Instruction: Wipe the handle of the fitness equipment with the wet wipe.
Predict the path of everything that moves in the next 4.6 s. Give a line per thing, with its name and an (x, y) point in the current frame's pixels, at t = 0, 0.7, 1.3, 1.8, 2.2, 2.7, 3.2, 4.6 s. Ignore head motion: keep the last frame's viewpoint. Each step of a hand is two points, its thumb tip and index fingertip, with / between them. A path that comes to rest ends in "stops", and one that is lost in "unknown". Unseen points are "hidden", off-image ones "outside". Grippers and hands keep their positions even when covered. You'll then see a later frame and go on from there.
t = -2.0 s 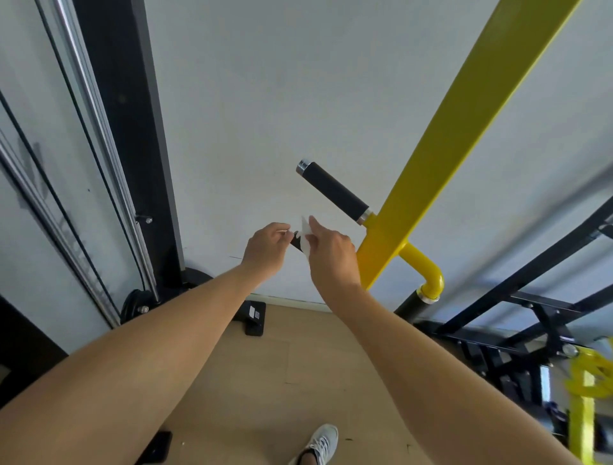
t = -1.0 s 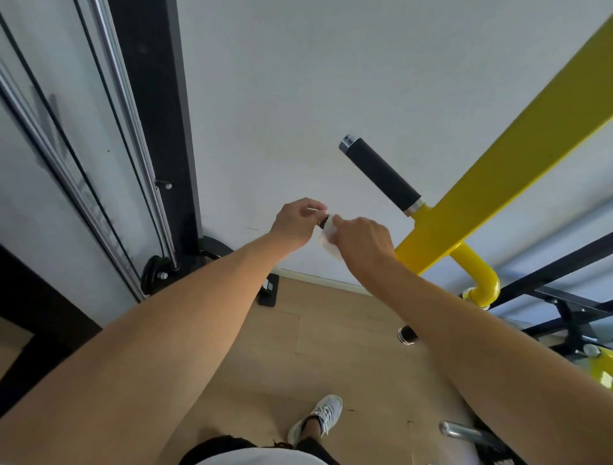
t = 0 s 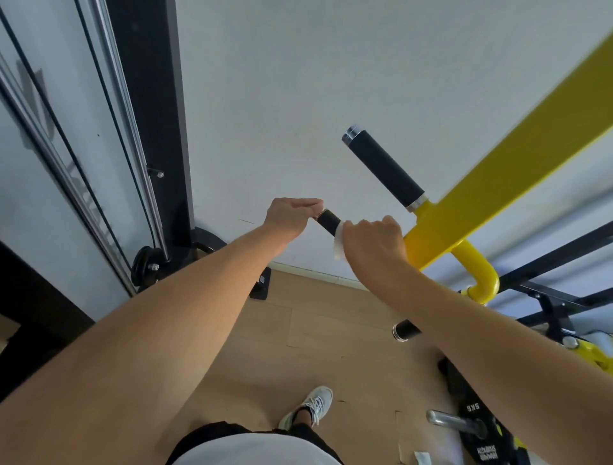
white wet wipe: (339, 241) (321, 227) (323, 229) (332, 237) (324, 234) (320, 233) (315, 230) (487, 315)
left hand: (321, 205)/(322, 202) (322, 210)/(323, 206) (322, 214)/(323, 208) (321, 213)/(323, 208) (318, 213)/(322, 209) (318, 214)/(323, 211) (317, 215)/(323, 213) (473, 276)/(481, 255)
right hand: (353, 242)/(352, 229) (333, 228)/(334, 224) (334, 227)/(339, 234) (343, 237)/(346, 241) (337, 240)/(335, 227) (327, 230)/(331, 225) (323, 227)/(326, 220) (491, 321)/(485, 318)

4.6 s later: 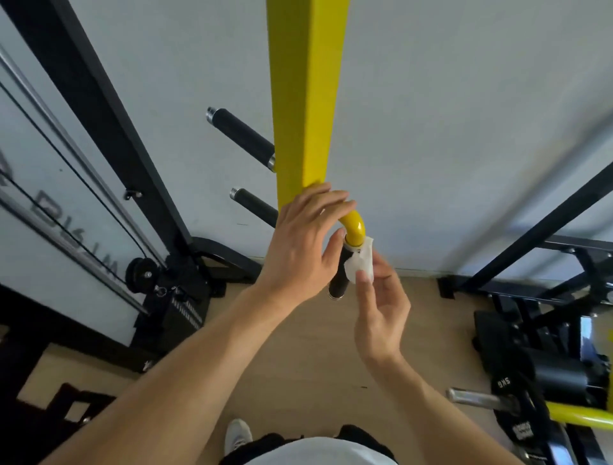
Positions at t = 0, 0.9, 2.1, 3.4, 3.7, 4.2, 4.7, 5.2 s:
white wet wipe: (359, 261) (347, 252) (345, 256) (345, 259) (343, 283) (340, 282) (344, 273) (347, 270)
right hand: (363, 266)/(357, 265) (338, 255)/(339, 247) (342, 254)/(343, 241) (336, 255)/(338, 254) (335, 277)/(348, 287) (332, 276)/(347, 288) (344, 280)/(348, 255) (336, 268)/(345, 265)

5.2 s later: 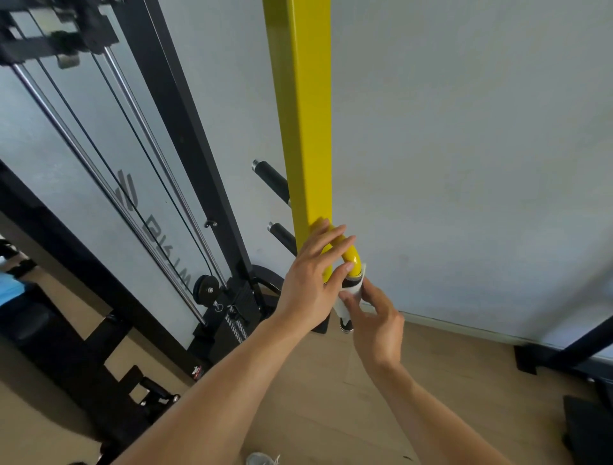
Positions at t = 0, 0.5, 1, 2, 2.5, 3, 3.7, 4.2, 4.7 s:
white wet wipe: (351, 295) (264, 411) outside outside outside outside outside outside outside
left hand: (348, 262)/(351, 236) (239, 397)/(228, 379) outside outside outside outside outside outside outside
right hand: (343, 292)/(347, 289) (266, 417)/(270, 418) outside outside outside outside outside outside outside

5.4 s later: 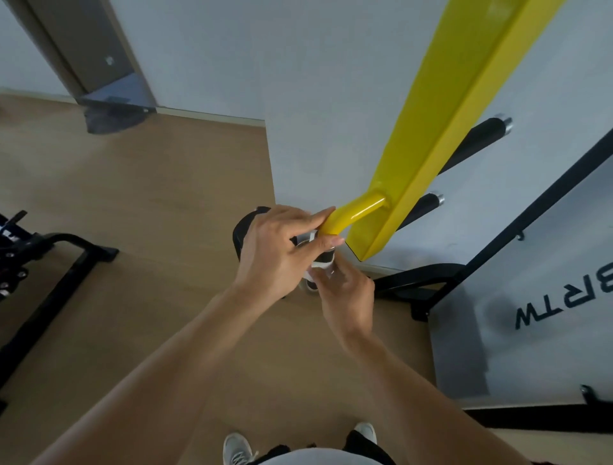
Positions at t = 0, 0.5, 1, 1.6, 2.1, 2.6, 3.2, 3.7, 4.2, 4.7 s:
white wet wipe: (320, 268) (334, 265) (330, 264) (309, 266) (316, 264) (324, 267) (359, 299) (529, 185) (506, 166) (601, 96)
left hand: (342, 233)/(333, 209) (350, 250)/(345, 226) (347, 237)/(342, 220) (336, 216)/(328, 197) (336, 220)/(330, 208) (347, 236)/(343, 223) (353, 247)/(352, 187) (484, 226)/(429, 136) (484, 177)/(412, 113) (473, 167)/(406, 118)
right hand: (310, 263)/(316, 267) (328, 268)/(329, 259) (323, 263)/(326, 256) (301, 257)/(308, 259) (293, 256)/(313, 235) (320, 259)/(334, 250) (368, 298)/(370, 288) (529, 184)/(533, 163) (508, 139)/(512, 141) outside/(608, 91)

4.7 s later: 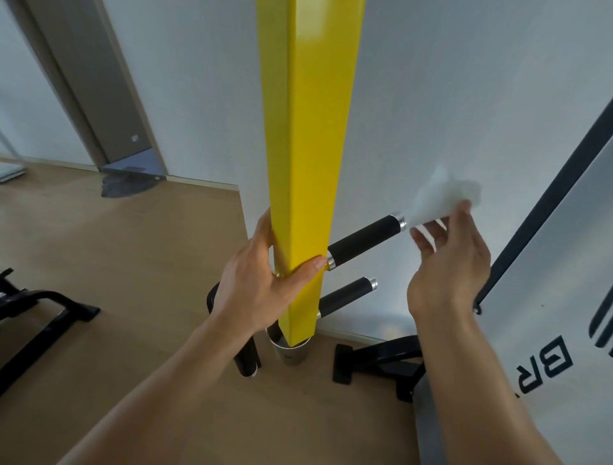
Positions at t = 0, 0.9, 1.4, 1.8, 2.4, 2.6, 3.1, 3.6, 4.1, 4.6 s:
white wet wipe: (441, 199) (337, 263) (342, 262) (340, 262) (366, 249) (347, 259) (347, 254) (358, 244) (342, 252) (361, 244)
left hand: (320, 257)/(289, 210) (320, 263)/(278, 215) (319, 267)/(275, 201) (318, 266)/(303, 214) (320, 271)/(306, 241) (319, 271)/(307, 249) (316, 276)/(314, 264) (309, 267)/(276, 242) (268, 245)/(271, 247) (275, 250)/(273, 250)
right hand: (463, 203)/(444, 195) (342, 256)/(334, 243) (350, 258)/(346, 240) (346, 256)/(340, 239) (373, 237)/(370, 226) (356, 249)/(352, 236) (358, 247)/(353, 233) (370, 237)/(368, 224) (352, 246)/(349, 231) (370, 232)/(366, 221)

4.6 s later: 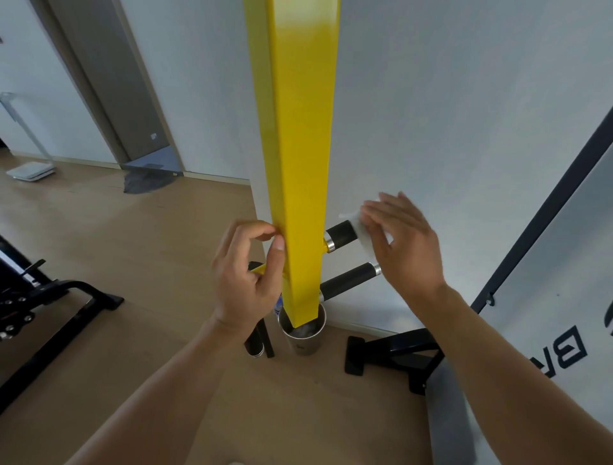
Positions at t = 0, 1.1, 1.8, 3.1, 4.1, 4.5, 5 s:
white wet wipe: (362, 230) (403, 206) (385, 264) (351, 274) (360, 273) (326, 290) (330, 292)
left hand: (275, 234)/(274, 234) (299, 234)/(270, 232) (298, 235)/(269, 235) (299, 233)/(274, 239) (300, 236)/(277, 249) (296, 240)/(273, 251) (300, 241)/(278, 255)
right hand: (371, 217)/(367, 207) (405, 198)/(404, 193) (398, 263)/(383, 264) (357, 283)/(353, 261) (364, 272)/(360, 258) (327, 295)/(320, 279) (330, 308)/(320, 285)

